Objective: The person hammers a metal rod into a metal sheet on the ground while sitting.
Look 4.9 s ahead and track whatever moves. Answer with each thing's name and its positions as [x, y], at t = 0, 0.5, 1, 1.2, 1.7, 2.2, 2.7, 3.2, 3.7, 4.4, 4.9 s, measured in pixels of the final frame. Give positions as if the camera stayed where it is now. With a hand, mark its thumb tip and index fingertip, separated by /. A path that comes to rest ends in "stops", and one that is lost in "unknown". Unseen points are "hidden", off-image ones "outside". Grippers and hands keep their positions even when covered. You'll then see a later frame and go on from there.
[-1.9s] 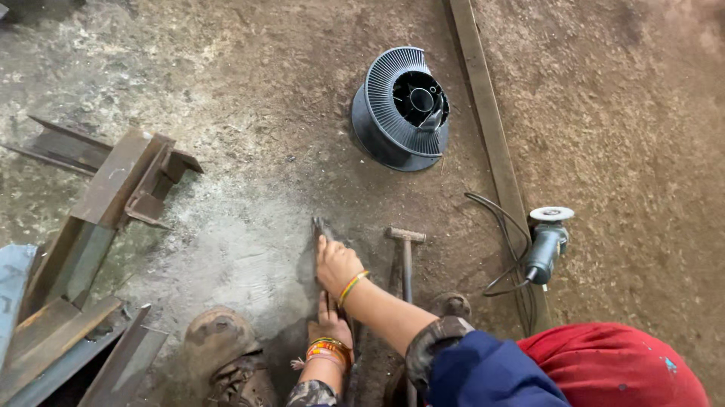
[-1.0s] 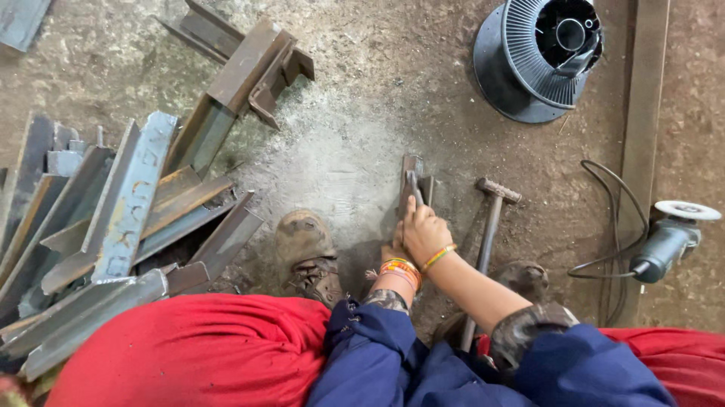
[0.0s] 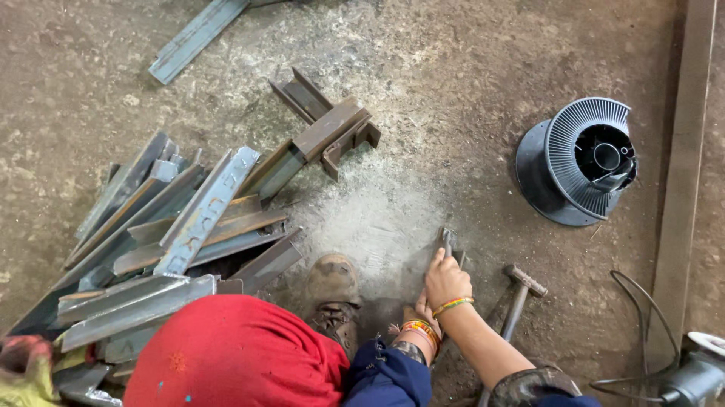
short steel chisel: [447, 249] [435, 255] [438, 248] [441, 241] [442, 262] [446, 243] [440, 252] [443, 251] [440, 238] [434, 239] [439, 260]
left hand: [405, 331]/[404, 300] [433, 329]/[433, 301] [435, 330]/[436, 300] [435, 329]/[437, 300] [438, 329]/[441, 304] [436, 331]/[443, 302] [434, 334]/[443, 302] [420, 329]/[437, 298] [412, 323]/[424, 296] [424, 329]/[428, 298] [425, 328]/[427, 298]

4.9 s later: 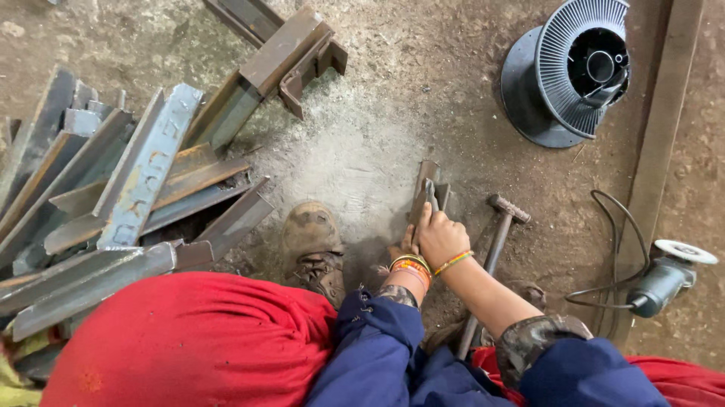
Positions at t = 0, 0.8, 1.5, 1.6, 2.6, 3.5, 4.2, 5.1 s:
short steel chisel: [432, 200] [458, 209] [477, 257] [477, 258] [408, 219] [399, 212] stops
rusty angle iron piece: [423, 206] [423, 206] [409, 218] [407, 216] [388, 235] stops
left hand: [416, 268]/[419, 238] [422, 281]/[420, 231] [420, 251]/[413, 248] [415, 248]/[411, 247] [373, 282]/[370, 252] [373, 287]/[365, 252] [365, 280]/[360, 251] [367, 280]/[359, 254]
right hand: [426, 225]/[432, 197] [460, 227]/[468, 209] [483, 275]/[486, 259] [483, 277]/[485, 261] [409, 243]/[412, 220] [393, 240]/[400, 214] [380, 237]/[392, 215] [375, 241]/[389, 219]

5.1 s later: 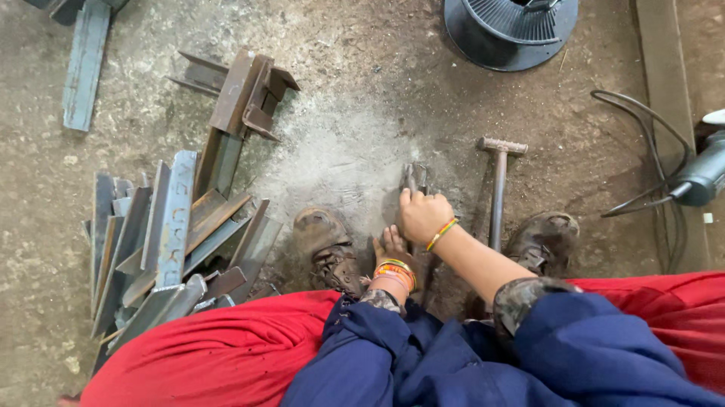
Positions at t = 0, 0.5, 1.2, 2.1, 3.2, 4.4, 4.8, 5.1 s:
short steel chisel: [412, 187] [413, 203] [414, 198] [408, 205] [420, 183] [409, 207] [421, 185] [420, 183]
left hand: [414, 258]/[400, 236] [412, 265]/[399, 237] [418, 285]/[403, 238] [415, 263]/[401, 237] [417, 263]/[401, 240] [417, 270]/[403, 231] stops
right hand: [402, 220]/[408, 196] [408, 230]/[413, 219] [399, 226]/[410, 214] [399, 233]/[408, 224] [410, 216]/[419, 211] [386, 227]/[404, 227] [404, 221]/[416, 215] [402, 216]/[414, 211]

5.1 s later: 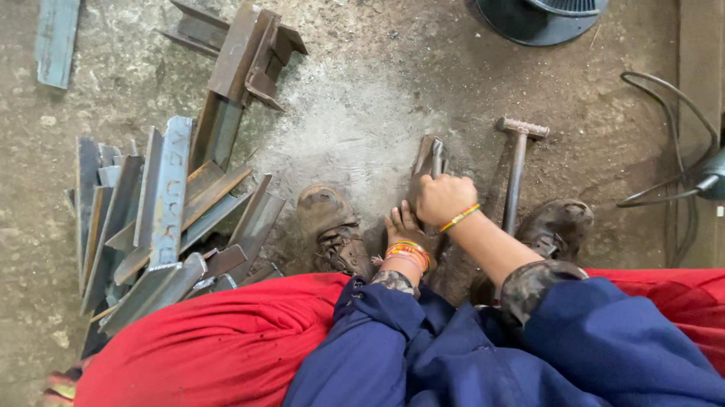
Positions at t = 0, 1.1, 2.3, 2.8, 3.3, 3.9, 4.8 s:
short steel chisel: [436, 167] [428, 181] [433, 154] [423, 184] [439, 203] [496, 240] [374, 274]
rusty angle iron piece: [420, 190] [420, 190] [420, 190] [420, 190] [415, 206] [409, 221] [408, 236]
left hand: [426, 261]/[414, 216] [432, 263]/[418, 215] [436, 266]/[411, 230] [427, 231]/[412, 207] [423, 226]/[418, 223] [433, 228]/[424, 206] [360, 257]/[373, 256]
right hand: [415, 201]/[428, 196] [410, 202]/[426, 201] [427, 192]/[432, 186] [419, 214]/[427, 209] [451, 202]/[446, 196] [502, 241]/[497, 236] [432, 231]/[439, 229]

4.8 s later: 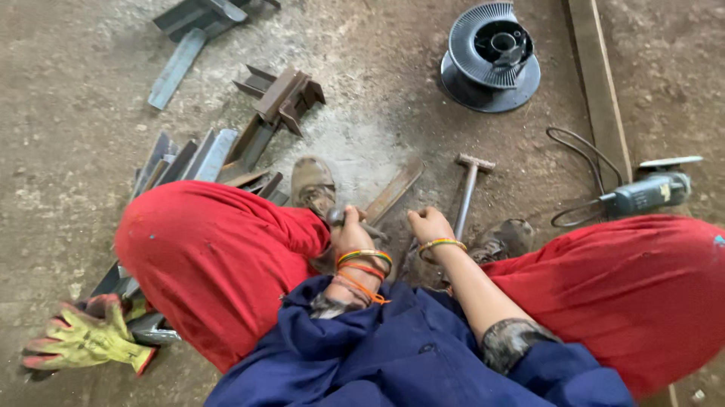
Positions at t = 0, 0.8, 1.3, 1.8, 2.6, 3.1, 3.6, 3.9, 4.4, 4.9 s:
short steel chisel: [358, 225] [372, 210] [369, 208] [360, 214] [371, 218] [382, 213] [396, 212] [400, 202] [421, 156] [422, 156]
rusty angle iron piece: [387, 197] [397, 178] [403, 185] [408, 185] [418, 183] [418, 173] [402, 154] stops
left hand: [349, 206]/[359, 211] [355, 196]/[363, 198] [351, 195]/[360, 199] [342, 197]/[352, 202] [355, 200]/[362, 202] [371, 200]/[375, 201] [389, 198]/[390, 198] [398, 191]/[398, 189] [425, 153]/[424, 147] [428, 155]/[428, 149]
right hand: [412, 212]/[420, 218] [398, 194]/[402, 204] [402, 202]/[400, 204] [403, 204]/[401, 206] [400, 203]/[397, 204] [396, 194]/[393, 202] [461, 210]/[474, 211] [449, 218]/[462, 225] [454, 200]/[451, 202] [461, 189]/[463, 192]

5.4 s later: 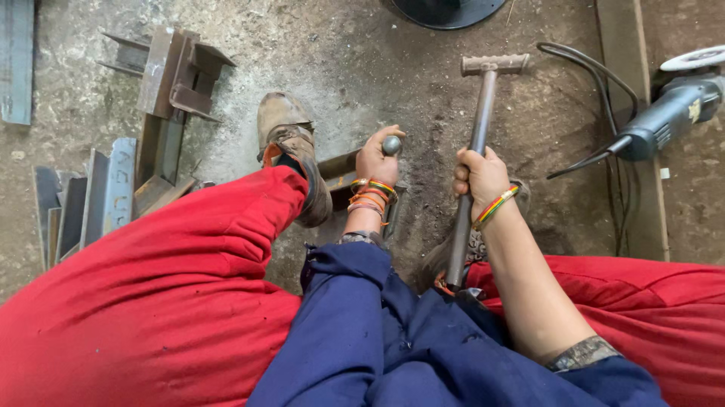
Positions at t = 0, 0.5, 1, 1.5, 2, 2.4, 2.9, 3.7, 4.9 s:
short steel chisel: [390, 147] [366, 131] [376, 119] [388, 115] [394, 115] [387, 115] [397, 115] [391, 113] [391, 121]
metal T-shaped hammer: [473, 158] [469, 175] [506, 168] [490, 168] [486, 161] [487, 148] [467, 149] [466, 149] [492, 134]
left hand: [389, 141]/[395, 125] [383, 130]/[381, 120] [389, 120]/[389, 113] [399, 118]/[398, 112] [403, 120]/[399, 111] [398, 119]/[395, 111] [405, 123]/[397, 110] [401, 122]/[391, 108] [402, 125]/[394, 114]
right hand: [459, 154]/[464, 154] [452, 169]/[460, 170] [490, 166]/[495, 176] [479, 161]/[478, 174] [476, 160]/[476, 175] [470, 163]/[476, 172] [451, 173]/[467, 172] [456, 165]/[459, 175] [484, 151]/[481, 169]

